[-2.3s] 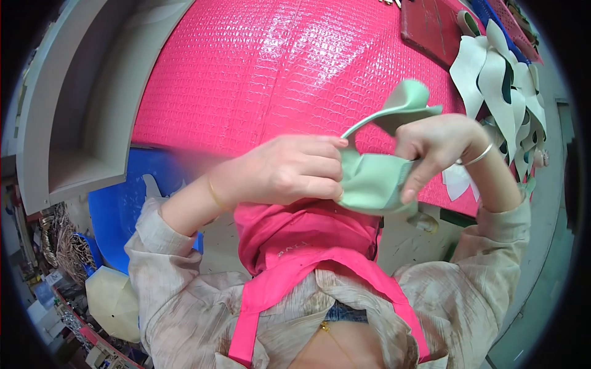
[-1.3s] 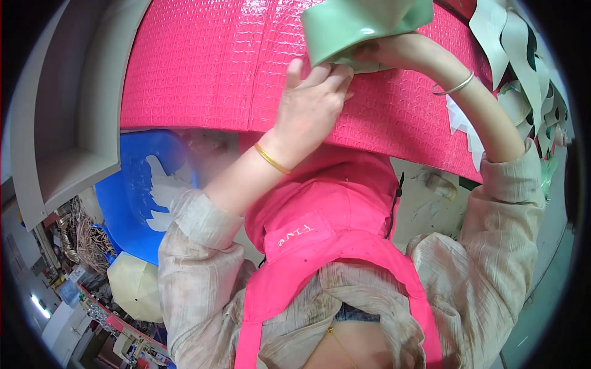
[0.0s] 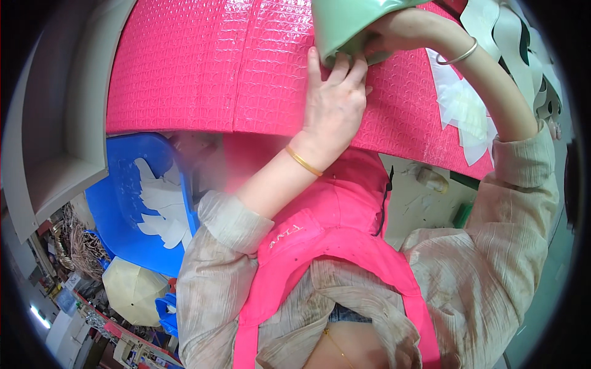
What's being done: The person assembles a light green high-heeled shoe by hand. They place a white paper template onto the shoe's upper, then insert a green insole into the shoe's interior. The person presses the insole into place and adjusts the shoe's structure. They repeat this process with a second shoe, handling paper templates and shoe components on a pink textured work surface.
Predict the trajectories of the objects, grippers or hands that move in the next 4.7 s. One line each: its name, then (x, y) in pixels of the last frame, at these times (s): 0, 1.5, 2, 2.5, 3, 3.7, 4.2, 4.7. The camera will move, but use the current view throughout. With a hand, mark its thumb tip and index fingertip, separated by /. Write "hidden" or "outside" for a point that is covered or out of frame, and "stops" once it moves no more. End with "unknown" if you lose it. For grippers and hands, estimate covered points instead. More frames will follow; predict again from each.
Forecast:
light green shoe upper: (351, 20) (363, 27) (366, 25) (387, 24) (413, 49) (381, 19) outside (370, 48)
left hand: (363, 90)/(364, 64) (386, 81)/(384, 55) (393, 75)/(394, 51) (404, 77)/(403, 50) (381, 82)/(377, 80) (315, 75)/(310, 71) (333, 70)/(326, 63) (355, 113)/(364, 87)
right hand: (364, 45)/(346, 43) (369, 29)/(357, 23) (387, 33)/(377, 20) (391, 27)/(383, 18) (397, 70)/(385, 60) (357, 77)/(355, 38) (353, 65)/(347, 35) (427, 112)/(421, 95)

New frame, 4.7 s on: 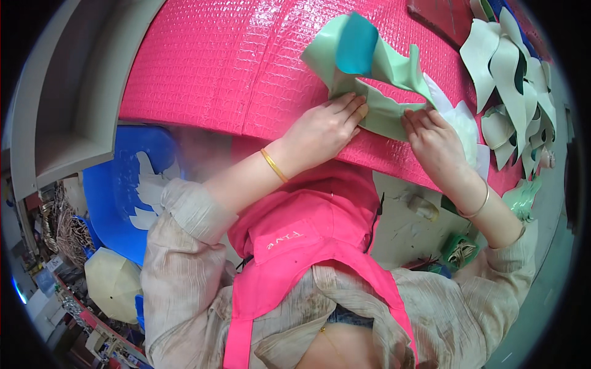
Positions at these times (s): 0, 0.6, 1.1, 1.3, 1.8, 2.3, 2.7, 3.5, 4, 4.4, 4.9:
light green shoe upper: (374, 74) (381, 61) (423, 112) (426, 76) (352, 66) (385, 86) (385, 122) (342, 87) (334, 100) (342, 119) (349, 116)
left hand: (354, 131)/(364, 108) (389, 146)/(388, 120) (355, 150)/(358, 133) (377, 130)/(386, 106) (292, 93)/(256, 25) (382, 37)/(363, 36) (402, 84)/(384, 47) (323, 105)/(315, 75) (324, 139)/(326, 110) (324, 136)/(321, 108) (331, 106)/(330, 79)
right hand: (419, 135)/(415, 120) (419, 136)/(417, 124) (402, 150)/(394, 121) (404, 137)/(396, 108) (370, 73)/(374, 57) (399, 95)/(400, 79) (396, 84)/(392, 63) (355, 58)/(356, 48) (339, 64)/(323, 41) (323, 80)/(319, 67) (328, 68)/(321, 54)

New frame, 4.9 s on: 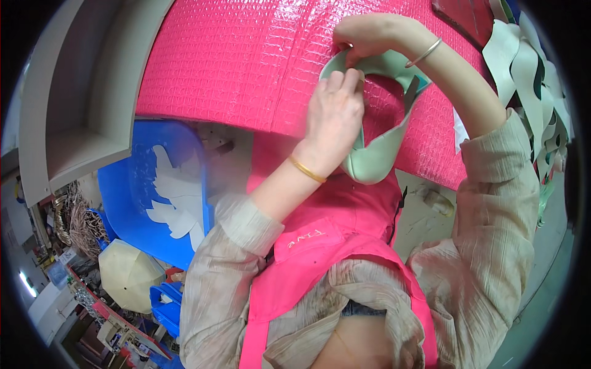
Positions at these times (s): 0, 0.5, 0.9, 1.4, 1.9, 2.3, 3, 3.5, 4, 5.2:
light green shoe upper: (377, 115) (376, 111) (379, 117) (384, 104) (401, 107) (399, 112) (405, 122) (404, 112) (409, 106) (410, 106)
left hand: (359, 105)/(358, 78) (359, 97)/(366, 74) (366, 95)/(373, 73) (379, 120)/(390, 98) (385, 118)/(390, 97) (392, 108)/(397, 86) (440, 62)/(446, 51) (438, 88)/(437, 76) (389, 113)/(396, 88) (411, 110)/(422, 93)
right hand: (355, 65)/(346, 50) (381, 69)/(380, 55) (379, 64)/(383, 50) (399, 75)/(397, 68) (404, 77)/(396, 63) (402, 69)/(398, 58) (433, 99)/(428, 92) (433, 122)/(427, 109) (417, 75)/(425, 71) (430, 87)/(435, 77)

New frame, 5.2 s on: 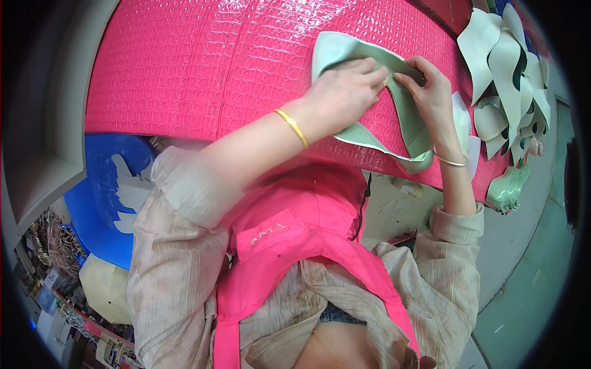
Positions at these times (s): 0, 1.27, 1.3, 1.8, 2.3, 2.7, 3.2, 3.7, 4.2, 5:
light green shoe upper: (374, 97) (368, 97) (366, 97) (355, 83) (384, 39) (363, 15) (361, 59) (387, 84) (447, 99) (512, 184)
left hand: (376, 101)/(389, 82) (363, 93)/(383, 74) (359, 88)/(378, 68) (345, 15)/outside (303, 19)/(314, 10) outside outside/(362, 1) outside (404, 135)/(390, 131) (410, 147)/(423, 131)
right hand: (397, 76)/(403, 64) (390, 130)/(391, 91) (384, 126)/(383, 85) (380, 113)/(380, 67) (438, 71)/(416, 52) (357, 36)/(373, 56) (353, 139)/(363, 149) (434, 85)/(425, 70) (485, 78)/(471, 73) (523, 185)/(522, 187)

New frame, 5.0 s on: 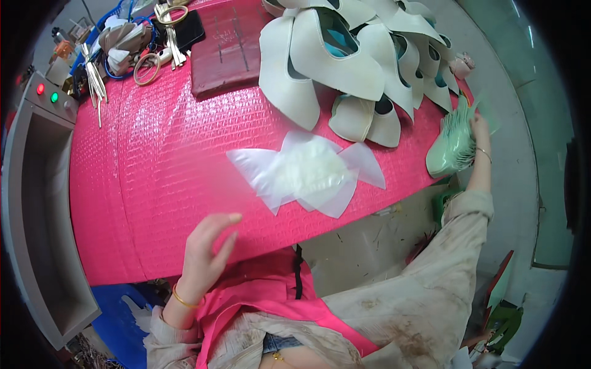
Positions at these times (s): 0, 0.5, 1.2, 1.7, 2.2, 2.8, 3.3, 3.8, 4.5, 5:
stack of white cut pieces: (139, 314) (139, 314) (139, 314) (139, 314) (159, 308) (149, 323) (108, 366) (136, 245) (129, 247) (129, 247)
long white cut strip: hidden hidden hidden hidden hidden hidden hidden (123, 230) (145, 210) (161, 99)
left hand: (236, 235)/(235, 217) (231, 234)/(231, 216) (194, 257)/(190, 242) (167, 342)/(163, 345) (159, 315)/(162, 321) (149, 333)/(150, 332) outside (105, 243)/(93, 231) (145, 252)/(130, 238) (135, 252)/(122, 238)
right hand: (474, 113)/(476, 115) (437, 52)/(434, 40) (194, 31)/(218, 12) (166, 44)/(171, 40) (176, 218)/(163, 196) (197, 237)/(183, 223) (144, 354)/(94, 328) (130, 189)/(128, 171) (126, 206)/(133, 204) (150, 14)/(154, 13)

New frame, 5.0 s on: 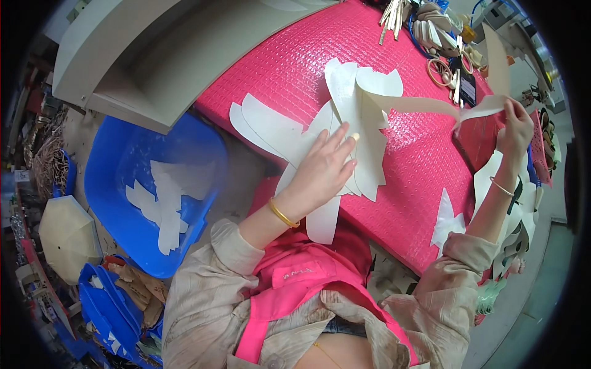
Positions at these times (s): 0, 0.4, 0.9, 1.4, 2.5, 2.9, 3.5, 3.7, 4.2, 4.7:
long white cut strip: (439, 107) (395, 128) (202, 78) (168, 93) (154, 88) stops
long white cut strip: hidden hidden hidden hidden (357, 124) (421, 160) (271, 115) (232, 98) (192, 77) (171, 64)
left hand: (353, 162)/(353, 137) (379, 119)/(386, 117) (235, 147)/(234, 131) (234, 177)/(244, 164) (320, 133)/(328, 112) (344, 137)/(352, 123) (281, 136)/(282, 116) (232, 125)/(237, 110) (219, 183)/(231, 169) (270, 173)/(284, 160)
right hand: (508, 99)/(505, 96) (371, 172)/(372, 152) (188, 39)/(194, 40) (142, 55)/(145, 49) (366, 108)/(349, 98) (454, 135)/(454, 131) (299, 72)/(301, 80) (217, 51)/(223, 48) (161, 55)/(165, 49) (371, 73)/(369, 72)

